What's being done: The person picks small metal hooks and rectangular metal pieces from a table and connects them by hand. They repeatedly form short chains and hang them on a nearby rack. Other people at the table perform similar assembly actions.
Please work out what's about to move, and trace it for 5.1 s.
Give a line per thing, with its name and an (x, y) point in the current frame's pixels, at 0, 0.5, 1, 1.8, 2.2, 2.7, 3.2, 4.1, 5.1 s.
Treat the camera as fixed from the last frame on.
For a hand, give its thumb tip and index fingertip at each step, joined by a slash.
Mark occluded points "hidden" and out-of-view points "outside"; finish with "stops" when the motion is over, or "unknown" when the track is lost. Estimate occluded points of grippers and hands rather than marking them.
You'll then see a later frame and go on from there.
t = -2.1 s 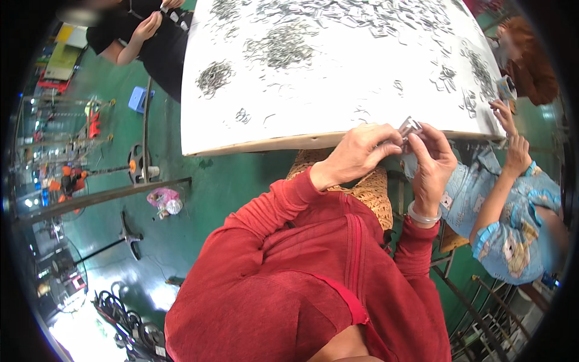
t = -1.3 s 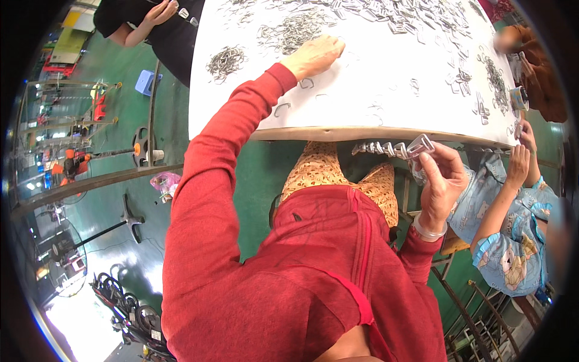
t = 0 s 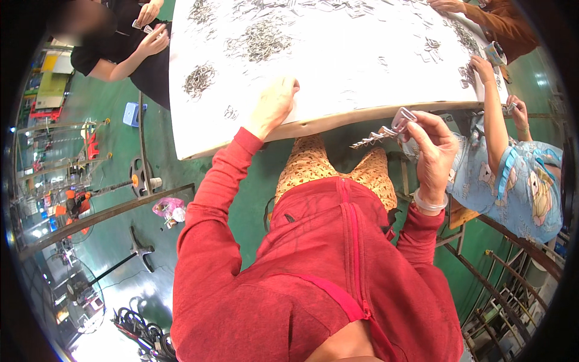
long chain of metal pieces and hooks: (385, 132) (394, 122) hidden hidden (380, 144) (383, 118) (373, 114) (370, 120) (390, 124)
rectangular metal piece: hidden hidden hidden hidden hidden (388, 92) (388, 104) (385, 110) hidden
left hand: (298, 89)/(295, 88) (388, 128)/(388, 118) (378, 157)/(381, 148) (369, 163)/(367, 155) (376, 153)/(376, 143) (379, 124)/(379, 119) (366, 115)/(365, 100) (291, 46)/(292, 49) (380, 128)/(387, 121)
right hand: (411, 125)/(412, 113) (400, 128)/(402, 117) (374, 112)/(372, 88) (382, 56)/(381, 44) (389, 19)/(386, 14) (392, 95)/(393, 71) (396, 108)/(396, 95) (395, 114)/(392, 98) (411, 65)/(406, 59)

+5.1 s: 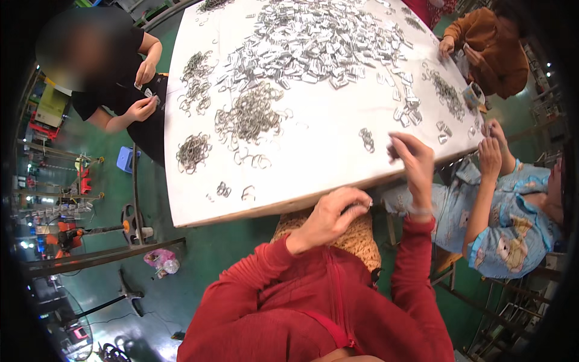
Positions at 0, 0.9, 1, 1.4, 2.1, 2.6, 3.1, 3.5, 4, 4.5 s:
long chain of metal pieces and hooks: (369, 205) (360, 183) (360, 185) (369, 189) (360, 190) (374, 185) (371, 202) (374, 207) (374, 181) (366, 189)
rectangular metal piece: hidden (371, 162) (374, 166) (377, 180) (382, 171) hidden hidden hidden hidden hidden
rectangular metal piece: hidden hidden hidden hidden hidden hidden hidden hidden (381, 169) (377, 180)
left hand: (360, 209)/(367, 202) (362, 190)/(361, 183) (363, 191)/(362, 184) (348, 187)/(343, 171) (241, 113)/(241, 112) (375, 169)/(375, 161) (363, 207)/(365, 202) (363, 214)/(369, 209) (370, 192)/(368, 186) (345, 187)/(339, 168)
right hand: (392, 140)/(387, 134) (378, 166)/(377, 151) (379, 170)/(379, 155) (382, 187)/(388, 173) (392, 175)/(392, 163) (387, 171)/(386, 161) (385, 114)/(378, 112) (358, 75)/(363, 79) (386, 173)/(384, 157) (383, 186)/(387, 172)

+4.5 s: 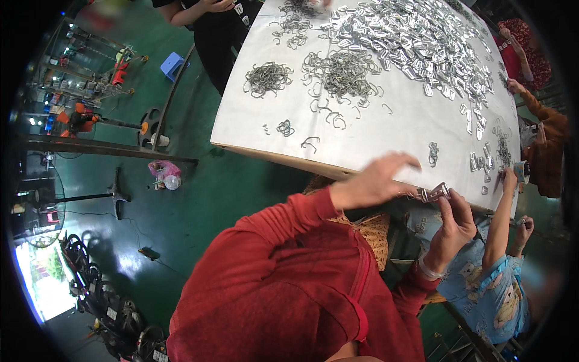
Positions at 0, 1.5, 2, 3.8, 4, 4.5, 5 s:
long chain of metal pieces and hooks: (425, 195) (433, 223) outside hidden hidden hidden hidden
left hand: (410, 183)/(412, 164) (456, 213)/(460, 209) (482, 262)/(483, 265) (420, 198)/(423, 194) (406, 238)/(397, 231) (314, 121)/(315, 118) (298, 64)/(294, 63)
right hand: (440, 200)/(450, 190) (447, 219)/(459, 208) unknown

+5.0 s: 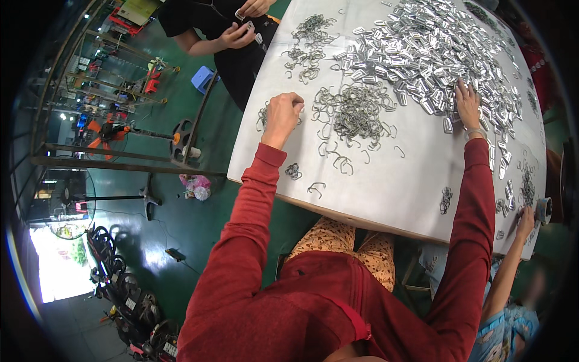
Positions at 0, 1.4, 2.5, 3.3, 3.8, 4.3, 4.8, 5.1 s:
short chain of metal pieces and hooks: hidden hidden (407, 194) (407, 213) (419, 217) (436, 198) (428, 227) (418, 242)
rectangular metal piece: hidden hidden hidden (445, 158) (439, 200) (444, 194) (437, 221) (428, 235)
small metal hook: hidden hidden hidden hidden hidden hidden (399, 135) (429, 233)
left hand: (304, 104)/(301, 102) (346, 124)/(348, 123) (400, 199)/(403, 195) (404, 210)/(409, 207) (414, 216)/(418, 212) (371, 120)/(370, 117) (393, 139)/(391, 137) (418, 245)/(420, 237)
right hand: (454, 90)/(456, 78) (430, 150)/(429, 138) (406, 203)/(408, 187) (446, 168)/(445, 153) (438, 210)/(447, 195) (444, 202)/(453, 190) (438, 230)/(450, 215) (425, 243)/(434, 238)

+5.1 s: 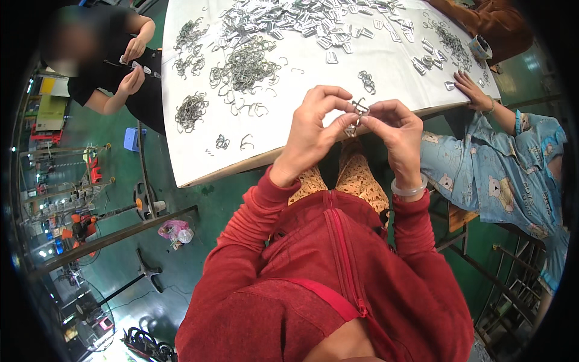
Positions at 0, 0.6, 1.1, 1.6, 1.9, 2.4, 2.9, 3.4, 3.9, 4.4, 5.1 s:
short chain of metal pieces and hooks: (355, 119) (350, 140) (346, 134) (354, 120) (354, 123) (354, 130) (362, 141) (359, 137) (367, 149) (362, 137) (362, 131)
rectangular metal piece: (331, 57) (331, 58) (346, 82) (355, 105) (360, 115) (361, 123) (368, 128) hidden hidden hidden hidden
rectangular metal piece: hidden hidden hidden hidden hidden hidden hidden hidden (361, 50) (360, 84) (370, 122)
small metal hook: (356, 103) (347, 129) (348, 119) (354, 121) hidden hidden hidden hidden hidden hidden hidden
left hand: (354, 120)/(351, 112) (342, 141)/(344, 135) (342, 132)/(344, 127) (350, 135)/(348, 126) (243, 92)/(244, 89) (223, 73)/(226, 73) (360, 131)/(362, 128) (350, 124)/(354, 123) (362, 157)/(365, 153) (358, 141)/(360, 138) (357, 137)/(354, 123)
right hand: (364, 118)/(369, 109) (345, 69)/(332, 57) (355, 77)/(347, 70) (367, 107)/(367, 93) (373, 120)/(375, 109) (374, 124)/(371, 114) (377, 132)/(375, 122) (371, 137)/(369, 127) (353, 49)/(356, 44) (365, 79)/(360, 67) (379, 126)/(379, 114)

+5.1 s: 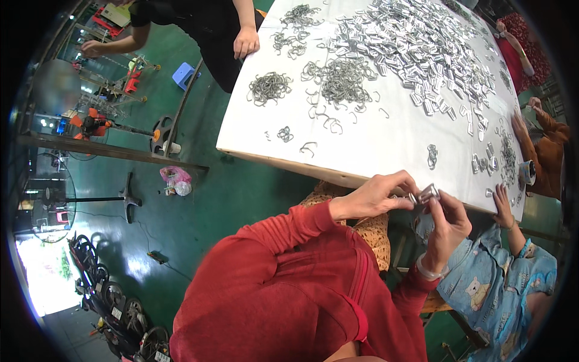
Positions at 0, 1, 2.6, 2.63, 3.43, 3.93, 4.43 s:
short chain of metal pieces and hooks: (417, 197) (415, 209) (404, 207) (405, 206) (422, 196) (410, 191) (402, 193)
rectangular metal piece: (427, 194) (426, 210) hidden hidden hidden hidden hidden
rectangular metal piece: hidden hidden (434, 111) (438, 113) (431, 187) (421, 189) (414, 191)
left hand: (411, 199)/(414, 187) (311, 65)/(311, 62) (400, 211)/(402, 206) (400, 210)/(403, 206) (413, 209)/(413, 202) (390, 179)/(394, 163) (308, 74)/(305, 73)
right hand: (431, 200)/(437, 192) (426, 218)/(435, 209) (424, 113)/(436, 101) (426, 117)/(439, 104) (432, 193)/(437, 176) (426, 191)/(430, 183) (421, 195)/(422, 184)

